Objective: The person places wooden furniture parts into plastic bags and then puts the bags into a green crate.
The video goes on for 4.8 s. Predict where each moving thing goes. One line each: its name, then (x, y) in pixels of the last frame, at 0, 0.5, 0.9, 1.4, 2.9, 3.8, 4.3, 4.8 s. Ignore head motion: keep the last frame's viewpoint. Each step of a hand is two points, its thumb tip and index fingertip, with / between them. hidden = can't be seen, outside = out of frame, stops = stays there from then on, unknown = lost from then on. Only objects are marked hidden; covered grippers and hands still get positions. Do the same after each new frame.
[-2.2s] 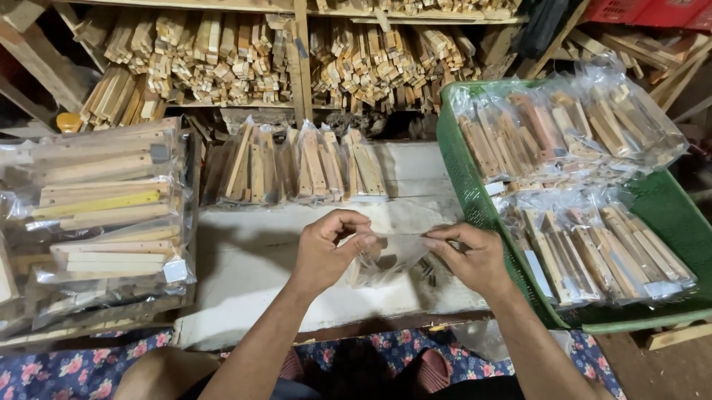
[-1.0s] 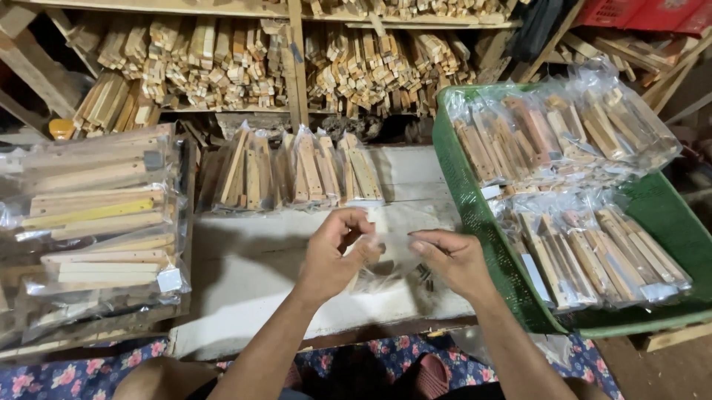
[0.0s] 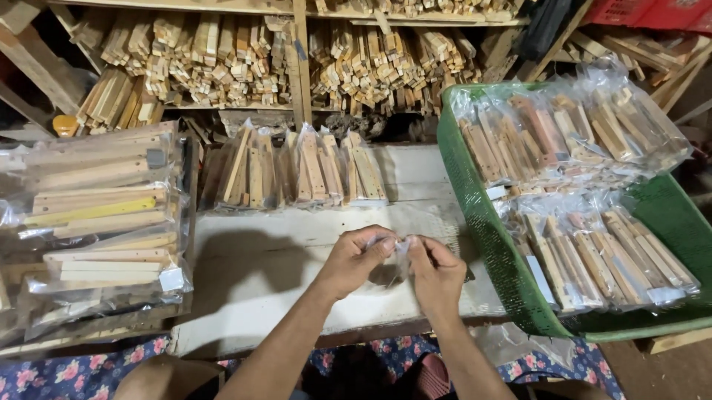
clear bag of pale wooden parts: (388, 264) (390, 271) (385, 280) (394, 276) (402, 270) (407, 272) (389, 248) (357, 246)
black and yellow stapler: hidden hidden hidden hidden (446, 243) (424, 246) (443, 239) (448, 266)
left hand: (392, 241)/(399, 244) (384, 244)/(396, 248) (393, 247)/(395, 240) (396, 249)/(396, 245) (407, 234)/(411, 234) (424, 261)/(409, 212) (404, 256)/(383, 246) (359, 214)/(339, 223)
right hand: (406, 237)/(402, 238) (414, 248)/(406, 251) (394, 258)/(390, 257) (393, 249)/(400, 245) (408, 239)/(412, 230) (417, 253)/(419, 236) (432, 244)/(445, 227) (396, 255)/(411, 239)

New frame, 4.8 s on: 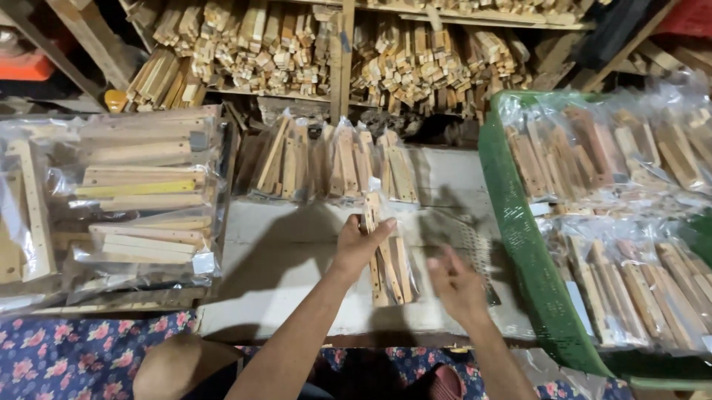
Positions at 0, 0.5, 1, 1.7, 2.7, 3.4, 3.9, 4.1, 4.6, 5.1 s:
clear bag of pale wooden parts: (387, 251) (311, 141) (311, 161) stops
clear bag of pinkish and grey wooden parts: (665, 300) (665, 300) (665, 300) (635, 299) (708, 298) (435, 287) (419, 288) stops
left hand: (393, 220)/(370, 226) (310, 157)/(302, 151) (372, 188)/(376, 174) (614, 281)/(590, 263) (618, 215)/(620, 219) (397, 255)/(408, 254) (397, 268)/(401, 263) (390, 261)/(394, 256) (415, 272)/(415, 264) (385, 260)/(400, 259)
right hand: (426, 265)/(443, 250) (315, 152)/(326, 148) (386, 189)/(381, 181) (642, 275)/(639, 268) (632, 265)/(651, 250) (456, 276)/(451, 274) (431, 296)/(448, 243) (452, 271)/(451, 267) (446, 281)/(456, 259) (462, 267)/(451, 267)

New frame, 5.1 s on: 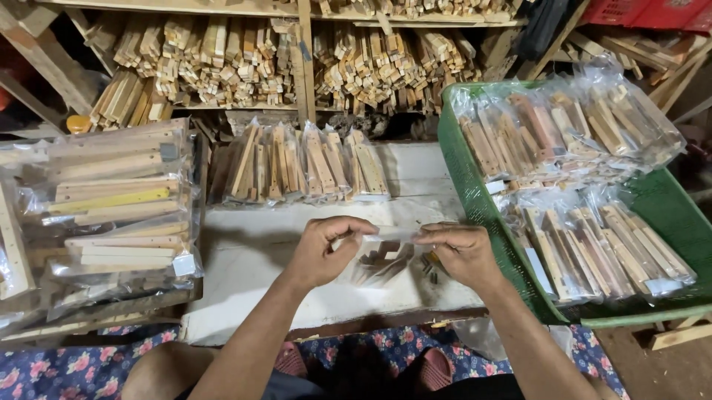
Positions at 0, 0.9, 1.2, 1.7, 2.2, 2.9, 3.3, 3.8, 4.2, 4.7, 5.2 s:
clear bag of pinkish and grey wooden parts: (385, 256) (375, 260) (380, 253) (372, 262) (369, 266) (383, 258) (390, 248) (396, 253) (395, 259) (396, 261) (401, 257)
black and yellow stapler: (434, 262) (434, 262) (434, 262) (434, 262) (434, 262) (434, 262) (449, 260) (448, 242) (420, 244) stops
left hand: (358, 239)/(371, 236) (386, 251)/(391, 252) (386, 237)/(393, 234) (375, 237)/(384, 238) (386, 256)/(387, 223) (394, 246)/(388, 249) (394, 227)/(397, 225) (399, 232)/(402, 230) (398, 238)/(404, 234) (407, 238)/(407, 237) (424, 257)/(419, 221)
right hand: (430, 241)/(419, 241) (390, 236)/(391, 224) (397, 240)/(394, 226) (393, 242)/(387, 255) (381, 256)/(383, 217) (391, 234)/(389, 236) (440, 261)/(448, 246) (434, 253)/(441, 232) (413, 261)/(414, 233) (410, 258)/(412, 231) (417, 252)/(410, 232)

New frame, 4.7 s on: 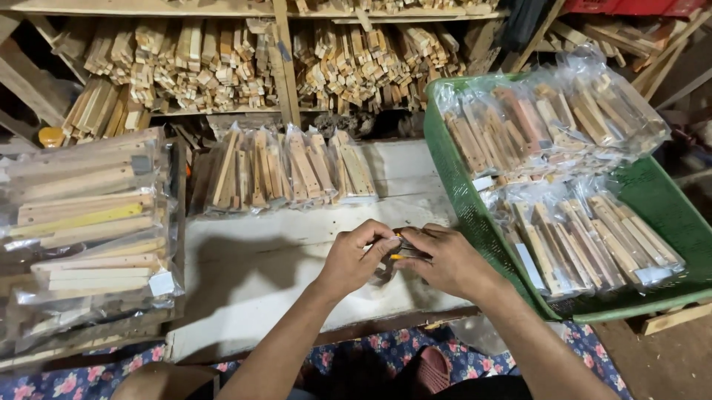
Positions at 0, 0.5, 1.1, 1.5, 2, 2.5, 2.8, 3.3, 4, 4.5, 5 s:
clear bag of pinkish and grey wooden parts: (383, 264) (387, 260) (362, 245) (368, 247) (382, 159) (382, 165) (386, 169) stops
clear bag of light wooden slats: (632, 104) (632, 104) (632, 104) (632, 104) (632, 104) (632, 104) (632, 104) (628, 104) (653, 123) (442, 234) (388, 245)
black and yellow stapler: (407, 249) (406, 245) (430, 244) (434, 259) stops
left hand: (393, 240)/(393, 238) (411, 259)/(405, 222) (370, 239)/(357, 245) (371, 222)/(361, 231) (392, 169)/(376, 159) (393, 178)/(387, 176) (467, 163)/(459, 154) (613, 136)/(596, 126) (652, 117)/(634, 114) (426, 254)/(430, 235) (376, 259)/(374, 239)
right hand: (397, 261)/(398, 233) (404, 253)/(396, 233) (419, 252)/(430, 236) (407, 254)/(421, 238) (393, 169)/(393, 168) (387, 189)/(387, 178) (507, 151)/(498, 134) (619, 130)/(645, 107) (659, 167)/(652, 163) (478, 221)/(472, 224) (417, 244)/(412, 226)

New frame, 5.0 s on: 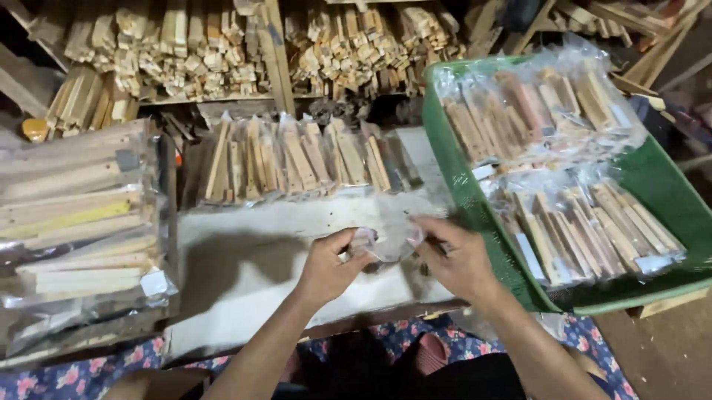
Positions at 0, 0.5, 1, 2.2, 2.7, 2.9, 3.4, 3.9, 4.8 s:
clear bag of light wooden slats: (386, 242) (390, 252) (393, 259) (384, 261) (380, 258) (381, 255) (377, 267) (368, 266) (366, 277)
left hand: (374, 256)/(372, 236) (396, 260)/(389, 246) (371, 239)/(378, 239) (375, 235)/(380, 227) (372, 240)/(372, 232) (376, 234)/(373, 227) (380, 258)/(389, 259) (378, 247)/(388, 249) (387, 255)/(385, 239)
right hand: (417, 240)/(411, 223) (382, 256)/(385, 245) (433, 256)/(446, 260) (403, 254)/(412, 214) (421, 232)/(414, 236) (437, 224)/(428, 197) (395, 248)/(391, 256) (403, 234)/(392, 233) (383, 264)/(384, 269)

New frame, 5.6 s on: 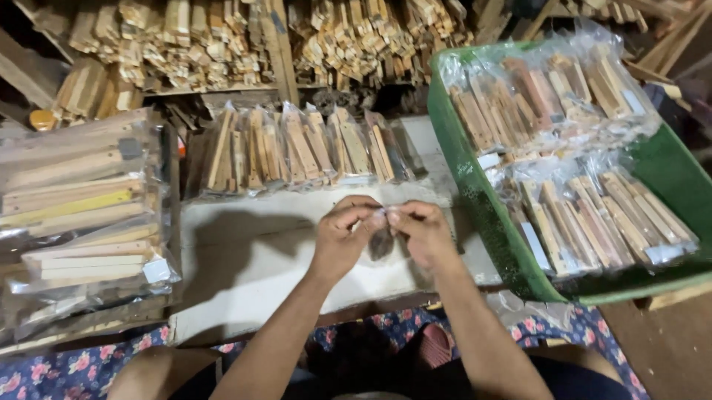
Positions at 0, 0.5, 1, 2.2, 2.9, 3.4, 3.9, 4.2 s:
clear bag of light wooden slats: (379, 236) (370, 241) (373, 248) (379, 248) (360, 243) (349, 235) (228, 231) (224, 239)
black and yellow stapler: hidden (436, 236) (414, 217) (398, 215) (437, 229) (437, 238) stops
left hand: (383, 217)/(382, 216) (372, 206)/(376, 206) (381, 215)/(389, 209) (384, 215)/(381, 189) (357, 213)/(352, 226) (342, 199)/(337, 217) (230, 222)/(211, 228) (220, 236)/(211, 230)
right hand: (384, 214)/(390, 210) (437, 250)/(443, 245) (380, 234)/(400, 225) (392, 229)/(395, 208) (426, 229)/(437, 219) (360, 240)/(370, 224) (241, 255)/(248, 257) (228, 252)/(245, 261)

